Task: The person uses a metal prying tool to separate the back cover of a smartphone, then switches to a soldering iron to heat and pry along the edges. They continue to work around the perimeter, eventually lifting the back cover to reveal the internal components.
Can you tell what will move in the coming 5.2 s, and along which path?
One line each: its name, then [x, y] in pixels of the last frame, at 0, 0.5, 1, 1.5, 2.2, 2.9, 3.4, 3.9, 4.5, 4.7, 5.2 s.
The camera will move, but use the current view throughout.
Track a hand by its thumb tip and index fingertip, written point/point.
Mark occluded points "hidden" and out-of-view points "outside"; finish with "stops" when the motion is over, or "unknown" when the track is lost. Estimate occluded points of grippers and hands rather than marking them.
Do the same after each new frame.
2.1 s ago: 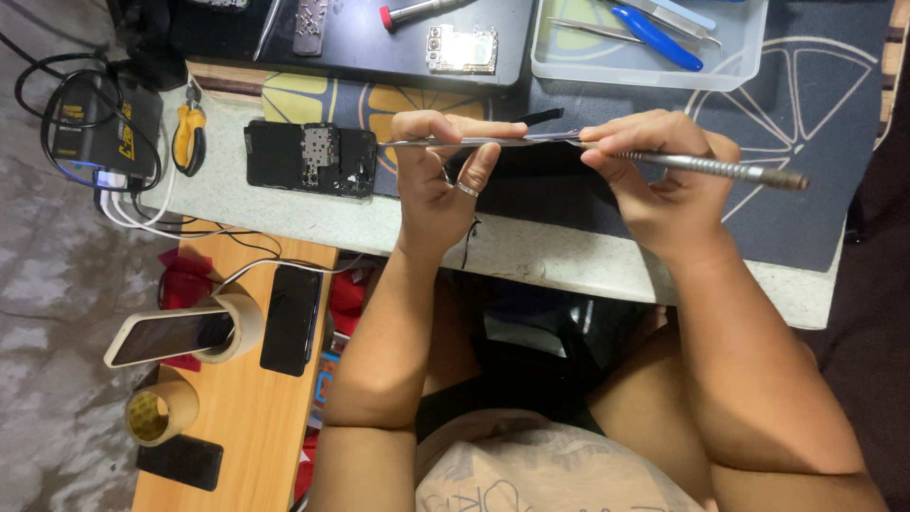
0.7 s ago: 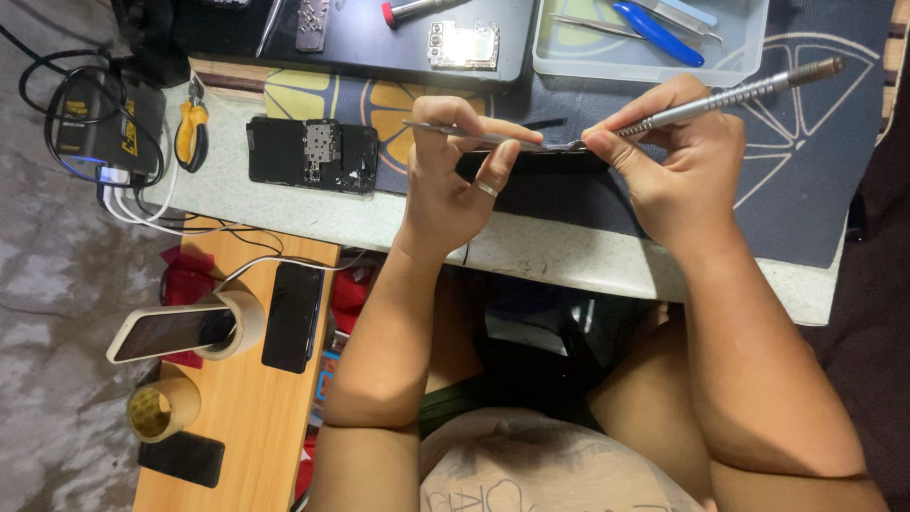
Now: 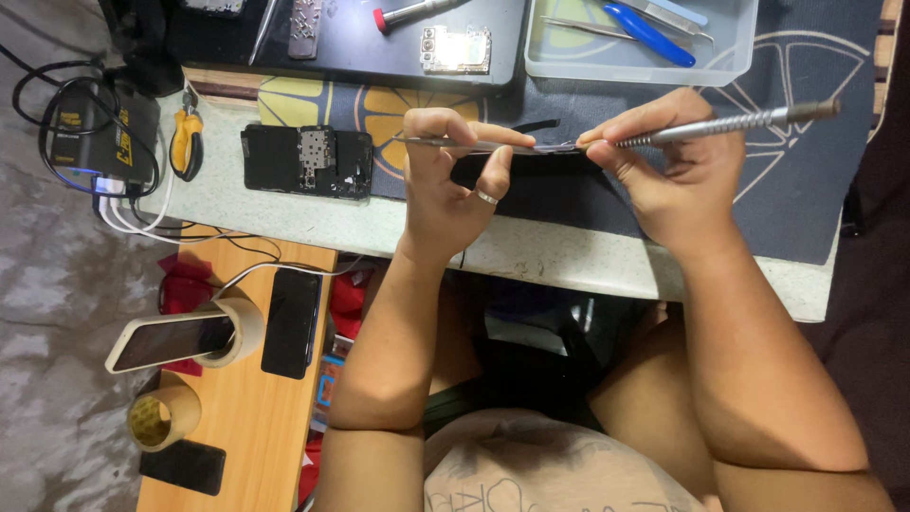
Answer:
thin metal prying tool: [473, 144] [474, 145] [463, 145] [476, 164] [477, 118] [466, 116] stops
silver craft knife with grooved handle: [704, 128] [687, 132] [697, 106] [694, 105] [690, 110] [701, 127] [691, 114] [766, 90] [770, 96] [771, 97] [763, 95]
left hand: [502, 152]/[466, 131] [506, 148]/[468, 130] [495, 150]/[454, 137] [501, 164]/[463, 161] [502, 129]/[474, 95] [501, 128]/[465, 99] [504, 130]/[470, 101] [507, 133]/[471, 104] stops
right hand: [592, 140]/[620, 141] [579, 142]/[608, 144] [585, 133]/[613, 136] [583, 132]/[610, 136] [580, 135]/[607, 138] [587, 136]/[617, 137] [584, 140]/[608, 141] [661, 113]/[701, 103] [644, 129]/[678, 119] [642, 129]/[673, 120] [635, 137]/[661, 130]

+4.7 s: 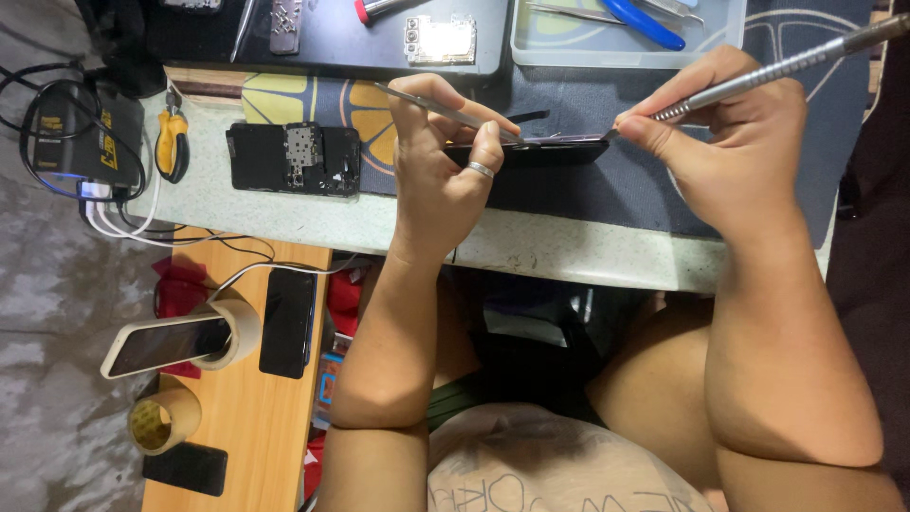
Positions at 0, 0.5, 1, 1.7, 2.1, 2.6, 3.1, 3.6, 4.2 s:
thin metal prying tool: [449, 112] [449, 115] [451, 121] [428, 129] [450, 131] [436, 125] [447, 126] [443, 126] [439, 128]
silver craft knife with grooved handle: [755, 78] [747, 76] [700, 101] [668, 110] [669, 100] [668, 98] [668, 100] [664, 106] [666, 116]
left hand: [490, 124]/[451, 99] [493, 127]/[451, 102] [491, 134]/[449, 106] [469, 133]/[424, 117] [488, 137]/[442, 115] stops
right hand: [626, 117]/[656, 106] [619, 125]/[644, 117] [582, 139]/[606, 139] [565, 143]/[588, 133] [574, 140]/[595, 124] [578, 141]/[598, 124] [577, 143]/[598, 126] [566, 144]/[588, 128] [571, 138]/[599, 125]

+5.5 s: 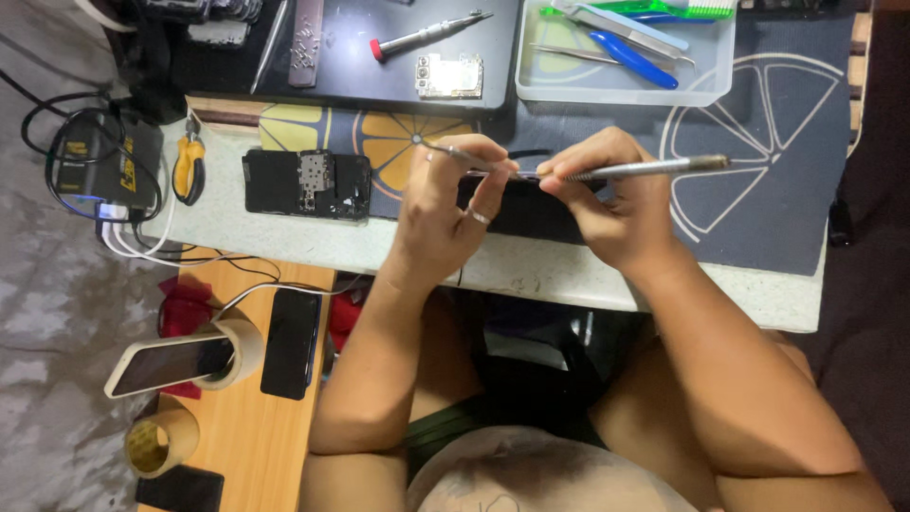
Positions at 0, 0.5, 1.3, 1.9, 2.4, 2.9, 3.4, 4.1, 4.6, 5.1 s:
black smartphone: [535, 196] [524, 185] [508, 172] [498, 171] [492, 169] [497, 175] [506, 172] [504, 172] [508, 174] [493, 175]
thin metal prying tool: [466, 156] [453, 155] [428, 151] [404, 154] [408, 154] [428, 149] [429, 147] [425, 152] [432, 148] [404, 156]
silver craft knife with grooved handle: [628, 169] [598, 137] [582, 109] [589, 106] [594, 122] [575, 145] [601, 114] [599, 113] [607, 117] [595, 120]
left hand: [500, 171]/[487, 153] [488, 157]/[476, 150] [462, 152]/[441, 138] [447, 155]/[426, 142] [451, 153]/[431, 143] [471, 152]/[450, 140] [469, 153]/[447, 136] [465, 153]/[442, 141] [471, 153]/[453, 140] [449, 157]/[426, 144]
right hand: [541, 178]/[566, 173] [519, 159]/[540, 141] [509, 141]/[529, 118] [515, 140]/[540, 122] [513, 141]/[541, 130] [509, 154]/[531, 149] [525, 142]/[543, 135] [523, 140]/[544, 138] [518, 142]/[544, 139] [512, 144]/[537, 141]

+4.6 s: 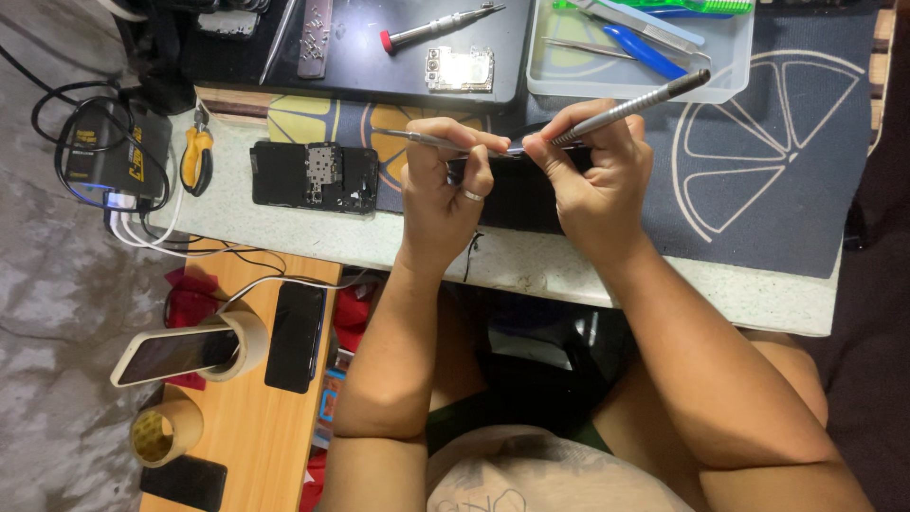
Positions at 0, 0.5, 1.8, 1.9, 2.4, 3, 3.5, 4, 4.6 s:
black smartphone: [516, 169] [501, 170] [498, 172] [498, 172] [499, 174] [491, 180] [492, 181] [491, 184] [535, 183]
thin metal prying tool: [442, 142] [415, 150] [413, 148] [412, 150] [411, 151] [409, 159] [413, 157] [414, 154] [448, 146]
silver craft knife with grooved handle: [616, 114] [603, 117] [585, 116] [585, 116] [583, 115] [572, 124] [572, 124] [564, 132] [599, 121]
left hand: [480, 148]/[463, 135] [458, 152]/[436, 139] [460, 153]/[435, 138] [459, 151]/[432, 136] [457, 152]/[431, 142] [450, 162]/[428, 147] [448, 157]/[428, 143] [447, 157]/[428, 146] [490, 154]/[468, 134]
right hand: [527, 138]/[553, 135] [521, 140]/[546, 137] [510, 144]/[533, 142] [509, 145]/[529, 143] [506, 146]/[531, 141] [495, 158]/[517, 151] [493, 157]/[515, 153] [486, 161]/[510, 151] [528, 157]/[549, 145]

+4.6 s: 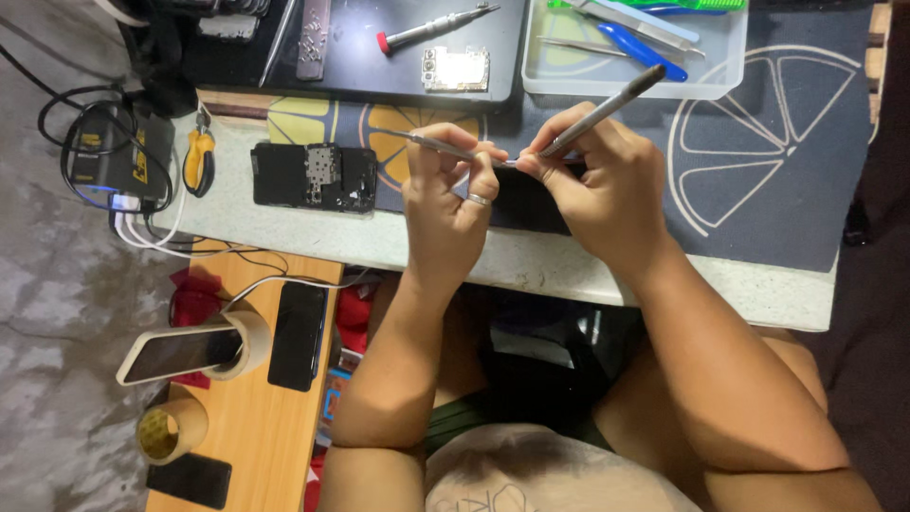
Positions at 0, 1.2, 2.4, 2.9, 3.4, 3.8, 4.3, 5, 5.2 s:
black smartphone: [530, 182] [532, 186] [534, 186] [537, 190] [550, 190] [546, 192] [546, 190] [553, 192] [555, 190]
thin metal prying tool: [444, 148] [430, 156] [430, 171] [423, 169] [427, 126] [418, 184] [407, 191] [400, 162] [404, 155]
silver craft knife with grooved handle: [591, 119] [596, 119] [593, 127] [590, 138] [586, 146] [586, 146] [592, 152] [583, 158] [586, 158]
left hand: [485, 155]/[463, 136] [473, 162]/[450, 147] [474, 171]/[447, 154] [466, 168]/[443, 155] [459, 144]/[445, 124] [461, 183]/[435, 167] [454, 185]/[426, 175] [441, 165]/[423, 153] [442, 164]/[422, 151]
right hand: [523, 157]/[543, 145] [522, 158]/[545, 149] [514, 161]/[540, 150] [509, 168]/[539, 162] [507, 174]/[534, 163] [510, 168]/[530, 163] [511, 177]/[530, 168] [500, 185]/[529, 174] [502, 182]/[529, 171]

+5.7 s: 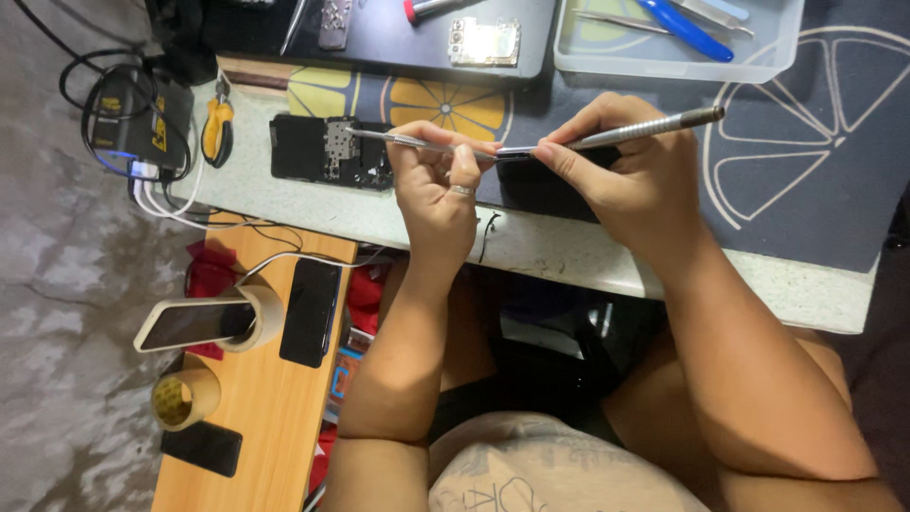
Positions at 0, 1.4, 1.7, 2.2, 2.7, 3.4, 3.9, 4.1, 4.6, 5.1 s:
black smartphone: [577, 168] [577, 175] [575, 180] [564, 178] [555, 185] [536, 156] [536, 147] [535, 151] [532, 159] [574, 122]
thin metal prying tool: [419, 142] [473, 131] [553, 167] [549, 160] [538, 205] [532, 174] [529, 192] [527, 199] [516, 200] [484, 171]
silver craft knife with grooved handle: [623, 134] [695, 91] [694, 91] [775, 61] [663, 144] [659, 111] [683, 94] [679, 95] [668, 105] [731, 145]
left hand: [465, 146]/[441, 133] [517, 135]/[517, 124] [550, 226]/[576, 135] [555, 220]/[562, 138] [548, 211]/[549, 161] [514, 167]/[532, 143] [520, 165]/[529, 144] [518, 171]/[526, 152] [506, 175]/[520, 154] [525, 149]/[505, 136]
right hand: [537, 145]/[556, 142] [619, 125]/[632, 126] [618, 124]/[630, 124] [680, 70]/[687, 80] [632, 173]/[627, 178] [617, 133]/[621, 124] [633, 129]/[641, 127] [629, 131]/[632, 129] [623, 135]/[625, 135] [644, 118]/[652, 114]

